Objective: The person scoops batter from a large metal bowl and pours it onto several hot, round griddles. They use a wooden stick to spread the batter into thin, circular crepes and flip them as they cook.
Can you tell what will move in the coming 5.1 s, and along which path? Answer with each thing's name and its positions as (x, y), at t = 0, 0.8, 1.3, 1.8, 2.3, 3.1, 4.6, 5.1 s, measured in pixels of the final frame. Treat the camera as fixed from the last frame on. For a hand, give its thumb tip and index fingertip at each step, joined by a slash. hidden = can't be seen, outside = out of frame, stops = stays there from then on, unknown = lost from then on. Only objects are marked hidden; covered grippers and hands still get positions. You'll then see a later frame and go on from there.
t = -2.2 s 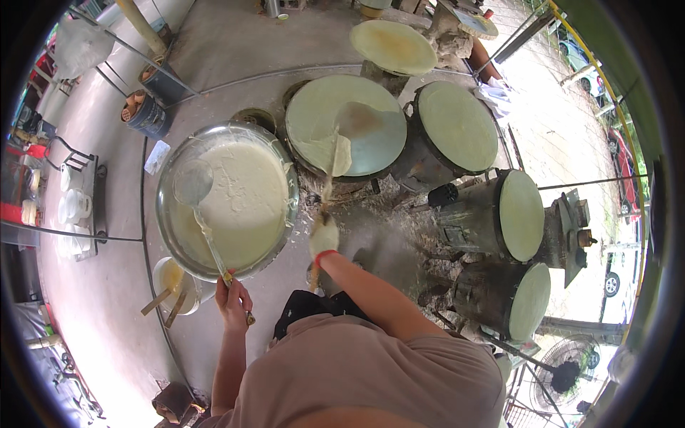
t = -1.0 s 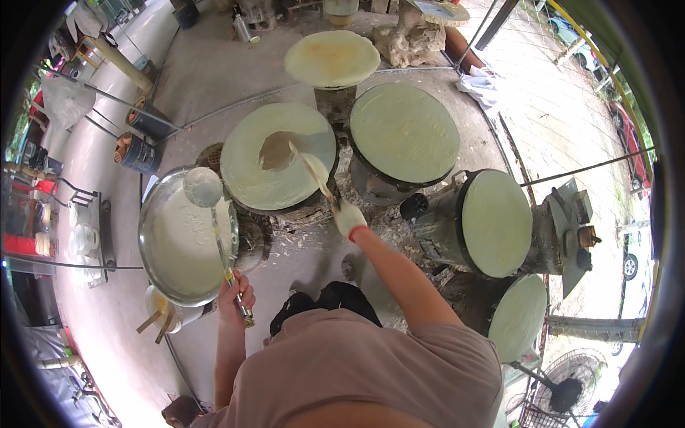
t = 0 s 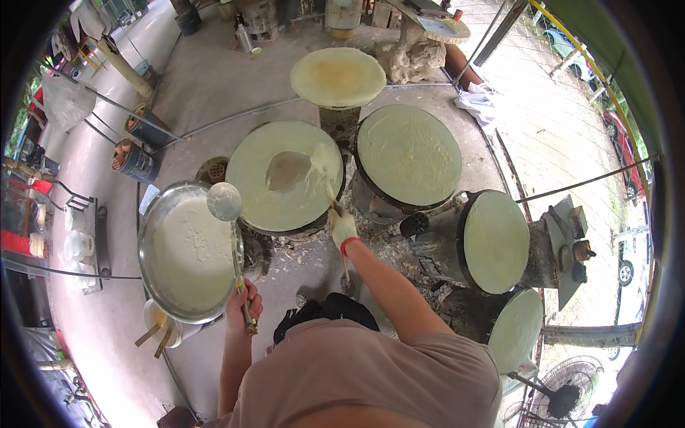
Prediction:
metal ladle: (234, 246) (228, 249) (250, 248) (257, 241) (237, 237) (411, 344) (433, 419) (436, 413)
wooden spreader stick: (336, 208) (333, 210) (326, 178) (317, 202) (331, 229) (427, 421) outside outside
thin round crepe with golden center: hidden hidden hidden hidden hidden (457, 412) outside outside
left hand: (241, 288)/(246, 284) (237, 286)/(240, 281) (263, 282)/(264, 278) (272, 268)/(271, 271) (245, 271)/(245, 277) (383, 357)/(384, 355) (425, 415)/(422, 416) (424, 412)/(423, 413)
right hand: (332, 209)/(331, 202) (327, 207)/(330, 202) (331, 176)/(330, 176) (329, 203)/(326, 204) (326, 230)/(324, 227) (427, 415)/(424, 413) outside outside

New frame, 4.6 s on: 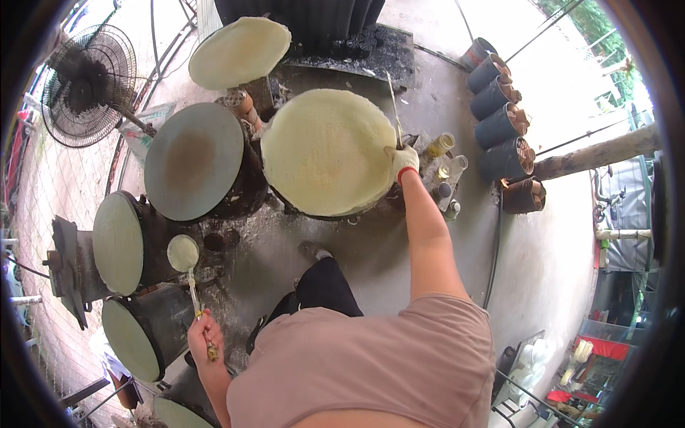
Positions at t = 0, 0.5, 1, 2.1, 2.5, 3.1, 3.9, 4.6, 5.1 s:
metal ladle: (194, 291) (189, 301) (181, 290) outside (394, 405) outside (317, 416) (359, 145) (325, 127)
wooden spreader stick: (398, 134) (350, 35) (216, 21) (272, 395) (349, 415) outside (321, 326) (396, 168) (382, 168)
thin round crepe with golden center: (329, 152) (305, 102) (236, 53) stops
left hand: (201, 314)/(205, 310) (202, 321)/(204, 317) (196, 307)/(198, 301) (350, 427)/(349, 423) (403, 391)/(405, 390) outside (336, 415)/(341, 420) (368, 192)/(361, 191) (303, 155)/(304, 149)
right hand: (388, 150)/(397, 149) (334, 53)/(332, 50) (239, 12)/(238, 15) (276, 391)/(275, 392) (358, 418)/(347, 412) outside (343, 312)/(331, 308) (397, 176)/(394, 167) (381, 173)/(381, 168)

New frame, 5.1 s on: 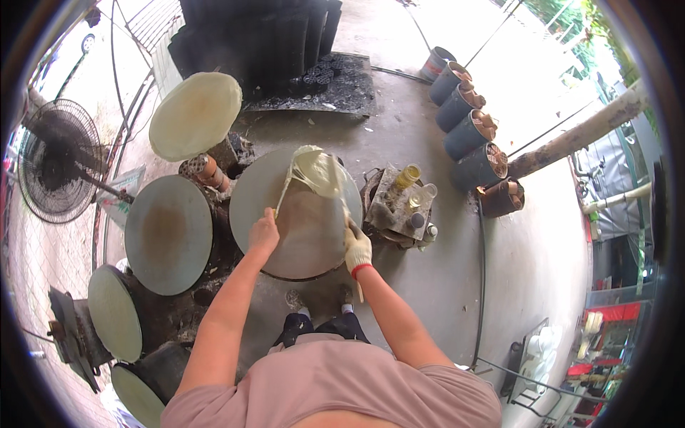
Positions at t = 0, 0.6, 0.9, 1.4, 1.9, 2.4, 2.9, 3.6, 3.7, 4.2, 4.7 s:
metal ladle: (286, 190) (250, 187) (239, 205) (226, 237) (205, 246) (222, 270) (273, 298) (284, 304) (280, 303) (190, 357) (212, 375)
wooden spreader stick: (348, 223) (318, 210) (304, 209) (329, 207) (296, 218) (308, 196) (312, 231) (335, 251) (352, 255) (298, 295) (303, 295)
left hand: (269, 223)/(269, 215) (233, 233)/(231, 215) (213, 250)/(218, 228) (210, 287)/(207, 267) (229, 290)/(228, 285) (254, 304)/(252, 302) (294, 345)/(281, 339) (298, 351)/(285, 344) (292, 353)/(280, 345) (230, 393)/(229, 385) (242, 405)/(238, 396)
right hand: (347, 228)/(347, 221) (324, 225)/(322, 222) (316, 224)/(312, 221) (332, 215)/(330, 209) (313, 222)/(310, 221) (314, 197)/(313, 200) (320, 231)/(317, 234) (351, 251)/(345, 251) (363, 263)/(356, 262) (294, 298)/(295, 293) (305, 296)/(307, 293)

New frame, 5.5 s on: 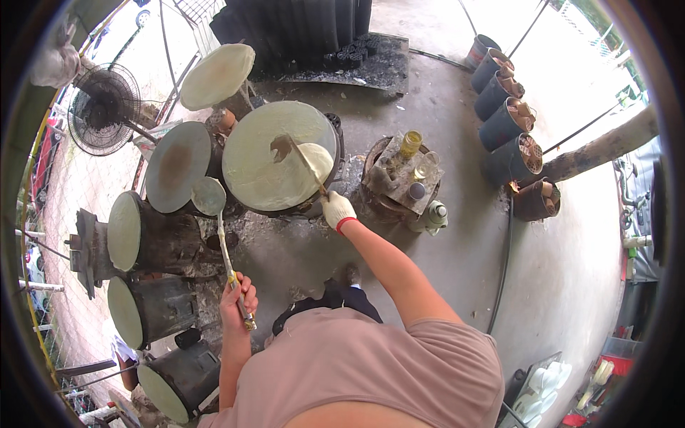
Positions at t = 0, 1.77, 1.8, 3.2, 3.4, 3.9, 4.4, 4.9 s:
metal ladle: (223, 242) (246, 234) (245, 233) (169, 155) (183, 159) (164, 157) (149, 166) (136, 183)
wooden spreader stick: (321, 189) (315, 164) (312, 171) (231, 171) (217, 177) (193, 170) (193, 163) (180, 163)
left hand: (236, 283)/(239, 276) (255, 258)/(255, 260) (255, 255)/(254, 258) (175, 181)/(174, 179) (183, 182)/(181, 178) (159, 184)/(159, 176) (142, 199)/(142, 184) (135, 213)/(131, 204)
right hand: (322, 201)/(328, 203) (320, 169)/(319, 166) (319, 176)/(318, 172) (232, 181)/(236, 173) (216, 189)/(222, 180) (190, 178)/(197, 172) (192, 168)/(196, 165) (181, 171)/(186, 168)

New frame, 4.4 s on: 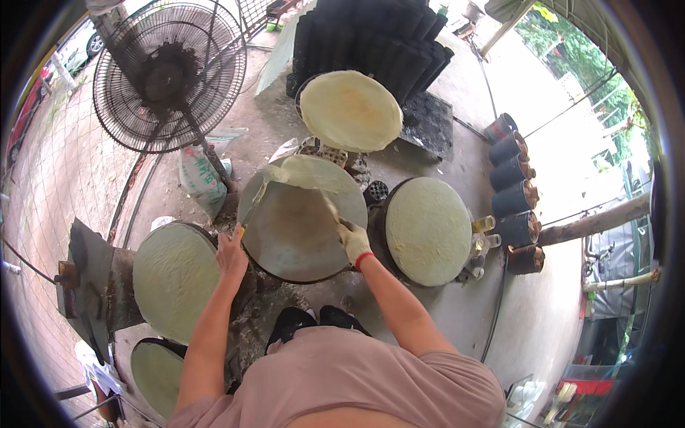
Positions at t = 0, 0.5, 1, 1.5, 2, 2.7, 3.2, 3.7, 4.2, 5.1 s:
metal ladle: (255, 201) (230, 222) (222, 253) (238, 273) (289, 302) (297, 312) (218, 371) (233, 377) (281, 357) (290, 321)
wooden spreader stick: (336, 217) (311, 211) (332, 208) (304, 214) (319, 241) (355, 262) (309, 310) (313, 306) (359, 276) (352, 211)
left hand: (235, 247)/(238, 225) (227, 269)/(221, 255) (246, 286)/(242, 280) (269, 310)/(258, 304) (313, 350)/(300, 340) (309, 357)/(298, 348) (257, 402)/(255, 396) (264, 405)/(259, 396) (314, 381)/(310, 375) (314, 358)/(310, 349)
right hand: (339, 225)/(336, 219) (319, 225)/(317, 219) (333, 205)/(329, 201) (318, 212)/(315, 214) (337, 234)/(333, 237) (361, 264)/(358, 267) (302, 315)/(303, 313) (310, 310)/(307, 314) (361, 284)/(358, 285) (353, 215)/(354, 206)

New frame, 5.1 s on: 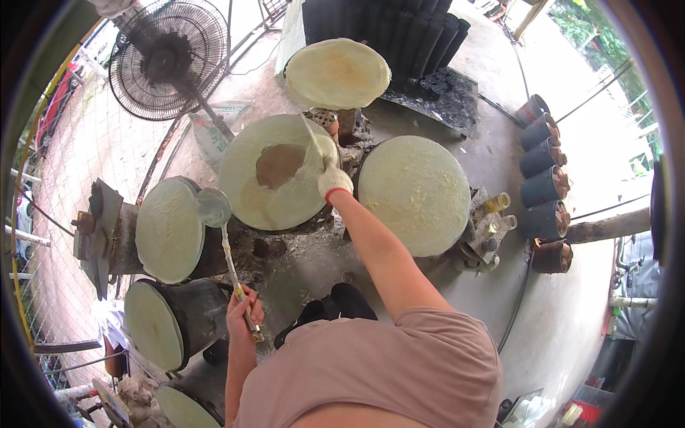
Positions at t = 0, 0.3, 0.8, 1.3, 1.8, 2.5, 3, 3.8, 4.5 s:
metal ladle: (228, 255) (214, 260) (224, 259) (239, 255) (250, 262) (261, 231) (224, 274) (156, 389) (158, 401)
wooden spreader stick: (326, 166) (331, 204) (338, 232) (326, 183) (310, 191) (313, 230) (317, 216) (166, 287) (129, 289)
thin round pale crepe: (153, 325) (153, 325) (153, 325) (153, 325) (153, 325) (153, 325) (153, 325) (155, 327) (139, 334)
left hand: (246, 299)/(244, 288) (230, 300)/(230, 291) (235, 295)/(236, 289) (250, 289)/(250, 283) (260, 290)/(263, 287) (277, 246)/(277, 253) (234, 296)/(239, 294) (167, 395)/(165, 392) (167, 407)/(166, 403)
right hand: (325, 170)/(330, 162) (325, 204)/(326, 200) (333, 239)/(335, 231) (323, 187)/(324, 183) (320, 192)/(319, 192) (320, 233)/(317, 237) (316, 221)/(318, 224) (163, 296)/(172, 293) (135, 308)/(139, 303)

